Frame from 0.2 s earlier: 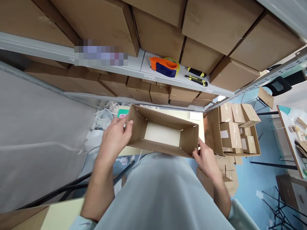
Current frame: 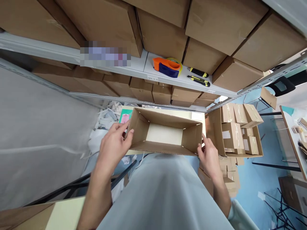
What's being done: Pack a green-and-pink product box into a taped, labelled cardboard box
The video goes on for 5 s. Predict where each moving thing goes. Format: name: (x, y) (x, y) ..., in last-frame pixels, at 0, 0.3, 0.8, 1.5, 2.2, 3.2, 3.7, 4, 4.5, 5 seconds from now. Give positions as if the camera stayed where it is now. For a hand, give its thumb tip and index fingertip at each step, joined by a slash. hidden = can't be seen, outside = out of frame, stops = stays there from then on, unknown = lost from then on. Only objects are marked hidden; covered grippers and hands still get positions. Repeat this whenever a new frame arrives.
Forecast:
brown cardboard box: (165, 132) (168, 134) (168, 133) (173, 136) (175, 138) (171, 131) (168, 133) (159, 136) stops
orange and blue tape dispenser: (167, 67) (167, 67) (167, 67) (167, 67) (167, 67) (167, 67) (167, 67) (167, 67) (162, 64) (161, 66)
left hand: (133, 129)/(133, 121) (140, 135)/(140, 124) (140, 136)/(141, 127) (166, 138)/(147, 116) (164, 134)/(158, 127) (156, 128)/(149, 115) (153, 126)/(151, 115) (156, 110)/(155, 98) (157, 85)/(157, 73) (147, 102)/(148, 93)
right hand: (200, 144)/(199, 135) (197, 140)/(196, 131) (190, 134)/(194, 119) (185, 135)/(184, 132) (199, 144)/(198, 138) (196, 128)/(202, 121) (197, 128)/(203, 120) (192, 110)/(195, 99) (167, 73)/(167, 65) (163, 75)/(167, 69)

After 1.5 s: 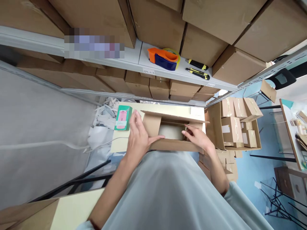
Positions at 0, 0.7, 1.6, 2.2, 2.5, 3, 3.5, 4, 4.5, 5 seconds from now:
brown cardboard box: (172, 132) (174, 134) (170, 127) (167, 129) (157, 132) stops
orange and blue tape dispenser: (164, 59) (164, 59) (164, 59) (164, 59) (164, 59) (158, 56) (158, 58) (179, 102) (172, 122) (161, 140)
left hand: (165, 134)/(144, 112) (162, 130)/(156, 123) (154, 124)/(146, 111) (151, 122)/(149, 111) (153, 105)/(152, 93) (153, 79)/(153, 65) (143, 97)/(144, 87) (166, 127)/(167, 123) (144, 149)/(141, 138) (112, 171)/(113, 158)
right hand: (184, 131)/(184, 127) (199, 139)/(198, 133) (196, 124)/(201, 116) (196, 123)/(202, 115) (191, 105)/(194, 93) (164, 65)/(164, 57) (160, 68)/(164, 61) (175, 120)/(175, 107) (161, 142)/(163, 132) (177, 140)/(171, 145)

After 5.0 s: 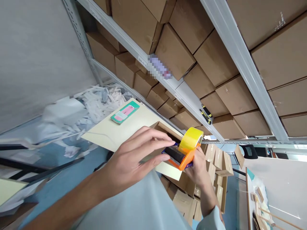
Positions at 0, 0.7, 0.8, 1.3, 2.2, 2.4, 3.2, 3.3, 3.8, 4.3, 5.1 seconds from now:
brown cardboard box: (163, 137) (163, 137) (163, 137) (163, 137) (164, 140) (163, 140) (157, 142) (157, 142) (157, 142) (159, 143) (164, 143)
orange and blue tape dispenser: (186, 149) (190, 162) (189, 163) (173, 173) (184, 149) (180, 148) (169, 142) (169, 141) (168, 141) (165, 139) (169, 142)
left hand: (166, 153)/(177, 144) (164, 164)/(172, 172) (163, 166)/(169, 173) (151, 164)/(153, 172) (156, 133)/(154, 138) (154, 132)/(152, 138) (148, 127)/(143, 129) (148, 127)/(144, 129) (147, 125)/(141, 127) (147, 131)/(144, 132) (149, 130)/(149, 127)
right hand: (185, 157)/(181, 159) (191, 165)/(187, 171) (191, 166)/(186, 172) (177, 186)/(179, 187) (188, 157)/(189, 158) (183, 156)/(184, 158) (170, 148)/(175, 152) (169, 148)/(174, 151) (169, 148)/(174, 153) (164, 146)/(171, 152) (167, 151)/(174, 156)

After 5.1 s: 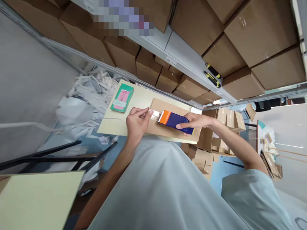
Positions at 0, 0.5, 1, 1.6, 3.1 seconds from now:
brown cardboard box: (172, 120) (167, 121) (158, 120) (156, 119) (174, 120)
orange and blue tape dispenser: (176, 121) (212, 131) (220, 132) (218, 129) (212, 103)
left hand: (151, 111)/(150, 108) (146, 112)/(142, 107) (142, 113)/(139, 109) (144, 114)/(138, 107) (200, 107)/(203, 101)
right hand: (176, 131)/(185, 132) (217, 139)/(219, 142) (225, 138)/(228, 140) (223, 135)/(223, 135) (212, 111)/(214, 108)

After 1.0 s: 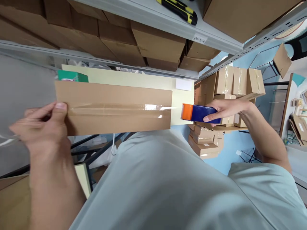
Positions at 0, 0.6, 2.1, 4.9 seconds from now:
brown cardboard box: (118, 109) (115, 109) (102, 112) (104, 114)
orange and blue tape dispenser: (201, 114) (200, 108) (183, 63) outside
left hand: (69, 109)/(64, 103) (69, 109)/(60, 99) (143, 77)/(150, 63) unknown
right hand: (204, 125)/(215, 125) (205, 118)/(210, 116) (184, 78)/(190, 71) (169, 161)/(175, 130)

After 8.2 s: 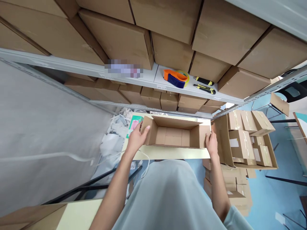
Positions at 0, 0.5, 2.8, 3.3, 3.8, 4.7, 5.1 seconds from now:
left hand: (149, 126)/(144, 121) (172, 133)/(168, 119) unknown
right hand: (207, 132)/(210, 130) (184, 135)/(189, 124) unknown

